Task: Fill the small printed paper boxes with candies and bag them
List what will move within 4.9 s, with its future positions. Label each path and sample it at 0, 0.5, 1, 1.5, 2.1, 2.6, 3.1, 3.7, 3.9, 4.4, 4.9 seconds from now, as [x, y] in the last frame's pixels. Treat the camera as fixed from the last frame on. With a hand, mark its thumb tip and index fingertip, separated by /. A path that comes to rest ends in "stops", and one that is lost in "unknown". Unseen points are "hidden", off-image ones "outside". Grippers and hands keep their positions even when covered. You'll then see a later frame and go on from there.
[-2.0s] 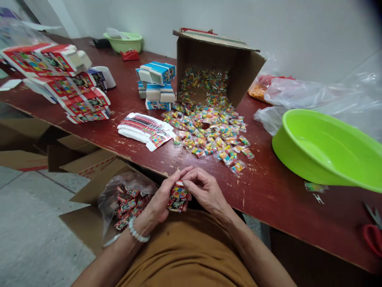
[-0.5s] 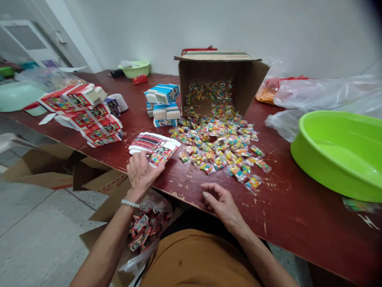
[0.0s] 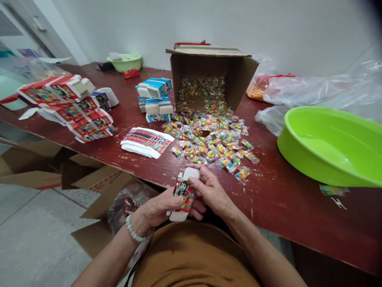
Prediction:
small red printed paper box: [184, 195] [186, 195] [186, 202] [185, 201] [186, 189] [197, 190] [187, 190] [189, 192] [188, 201] [186, 207] [185, 201]
left hand: [185, 200]/[199, 196] [192, 217]/[198, 209] [196, 220]/[197, 213] unknown
right hand: [190, 178]/[187, 168] [185, 194]/[190, 166] [197, 202]/[191, 199] [198, 221]/[188, 206] [192, 192]/[194, 178] [188, 201]/[194, 209] [196, 186]/[193, 185] [194, 184]/[194, 173] [192, 182]/[192, 183] [190, 188]/[190, 188] [187, 184]/[189, 186]

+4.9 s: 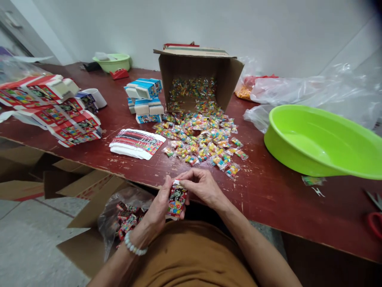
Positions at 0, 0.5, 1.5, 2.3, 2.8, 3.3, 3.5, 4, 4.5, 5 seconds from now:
small red printed paper box: [176, 200] [184, 212] [171, 207] [170, 212] [167, 212] hidden hidden hidden hidden hidden
small red printed paper box: hidden hidden hidden hidden hidden [150, 145] [150, 145] [150, 145] [175, 198] [176, 203]
clear packet of colorful candies: [233, 170] [233, 170] [178, 193] hidden hidden hidden hidden hidden hidden hidden
left hand: [172, 176]/[190, 189] [186, 186]/[190, 181] [179, 214]/[182, 200] [168, 182]/[185, 188] [172, 188]/[176, 191] [125, 196]/[122, 188] [147, 157]/[138, 149] [155, 154]/[143, 146] [176, 201]/[191, 196] [185, 214]/[192, 210]
right hand: [178, 183]/[180, 185] [193, 187]/[187, 185] [180, 187]/[181, 187] [177, 196]/[174, 199] [172, 200]/[167, 201] [187, 182]/[185, 175] [188, 184]/[184, 180] [189, 177]/[187, 172] [183, 180]/[179, 172] [179, 200]/[180, 166]

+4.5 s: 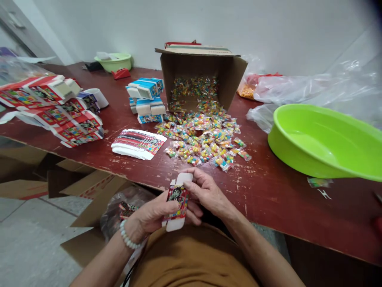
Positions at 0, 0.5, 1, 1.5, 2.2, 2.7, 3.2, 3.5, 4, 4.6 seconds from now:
small red printed paper box: [178, 202] [179, 208] [185, 191] [185, 193] [182, 203] [177, 202] [176, 202] [176, 201] [176, 206] [158, 236]
left hand: [178, 205]/[193, 199] [189, 219]/[195, 214] [199, 201]/[196, 199] [187, 192]/[173, 174] [182, 188]/[177, 180] [176, 177]/[188, 178] [177, 178]/[187, 178] [177, 177]/[187, 177] [180, 180]/[184, 176] [159, 246]/[162, 235]
right hand: [185, 183]/[181, 175] [181, 204]/[183, 169] [193, 182]/[191, 191] [192, 179]/[190, 174] [185, 182]/[186, 179] [179, 185]/[183, 185] [181, 185]/[183, 190] [181, 183]/[184, 186] [185, 192]/[177, 191] [217, 167]/[214, 165]

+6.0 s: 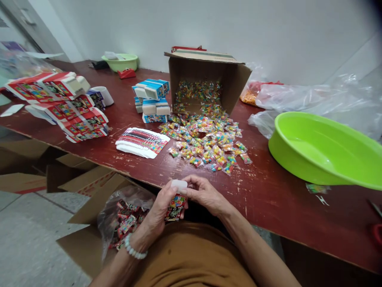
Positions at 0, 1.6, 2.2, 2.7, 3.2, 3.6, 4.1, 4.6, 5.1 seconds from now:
small red printed paper box: [158, 143] [158, 143] [155, 147] [183, 210] [181, 206] [183, 203] [184, 209] [185, 209] [188, 186]
left hand: [178, 184]/[185, 187] [153, 161]/[145, 152] [157, 154]/[150, 154] [187, 217]/[196, 207] [192, 221]/[194, 211] [195, 210]/[196, 209] [189, 225]/[188, 229] [191, 231]/[194, 222] [196, 192]/[191, 186]
right hand: [180, 189]/[180, 185] [209, 169]/[208, 161] [216, 176]/[212, 173] [186, 183]/[182, 179] [184, 198]/[181, 175] [189, 201]/[183, 192] [194, 209]/[190, 204] [191, 214]/[191, 206] [195, 181]/[196, 191]

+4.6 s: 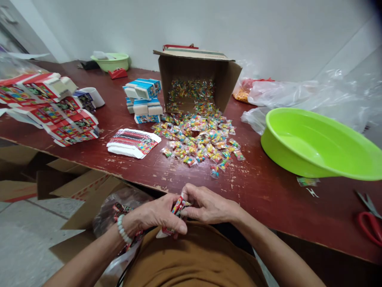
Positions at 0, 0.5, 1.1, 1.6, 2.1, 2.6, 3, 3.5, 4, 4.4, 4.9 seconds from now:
small red printed paper box: [177, 210] [179, 187] [180, 199] [176, 203] [175, 199] [175, 199] [178, 199] [179, 202] [176, 224] [163, 229] [171, 202]
clear packet of colorful candies: [215, 171] [215, 171] [215, 171] [215, 171] [215, 171] [215, 171] [215, 171] [215, 171] [215, 171] [209, 175] [200, 179]
left hand: [184, 231]/[187, 221] [188, 192]/[184, 186] [180, 189]/[176, 184] [179, 187]/[173, 179] [173, 177]/[187, 192] [174, 179]/[186, 193] [179, 180]/[190, 191] [179, 181]/[191, 188] [183, 219]/[188, 194] [160, 232]/[165, 226] [175, 212]/[179, 202]
right hand: [183, 214]/[184, 206] [187, 181]/[189, 191] [185, 180]/[185, 184] [182, 183]/[183, 184] [180, 181]/[179, 183] [180, 183]/[180, 186] [183, 184]/[181, 186] [186, 190]/[179, 191] [174, 211]/[165, 209] [209, 177]/[204, 170] [204, 176]/[205, 170]

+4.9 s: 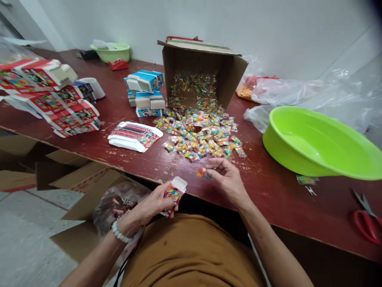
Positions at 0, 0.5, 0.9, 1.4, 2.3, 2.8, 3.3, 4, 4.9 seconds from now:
small red printed paper box: [173, 195] [181, 190] [177, 197] [175, 199] [170, 198] [108, 212] hidden hidden hidden
small red printed paper box: hidden hidden hidden hidden [149, 138] [149, 138] [149, 138] [147, 137] [176, 195]
clear packet of colorful candies: [203, 173] [187, 186] hidden hidden hidden hidden hidden hidden hidden
left hand: [177, 205]/[181, 195] [188, 201]/[189, 189] [177, 180]/[186, 192] [174, 173]/[187, 186] [174, 177]/[181, 173] [100, 186]/[108, 181] [148, 147]/[137, 133] [147, 141]/[137, 136] [178, 209]/[191, 200]
right hand: [206, 171]/[208, 164] [196, 172]/[195, 165] [191, 182]/[188, 173] [183, 186]/[178, 185] [173, 194]/[170, 186] [183, 180]/[180, 175] [183, 181]/[180, 180] [184, 180]/[180, 179] [177, 185]/[175, 163]

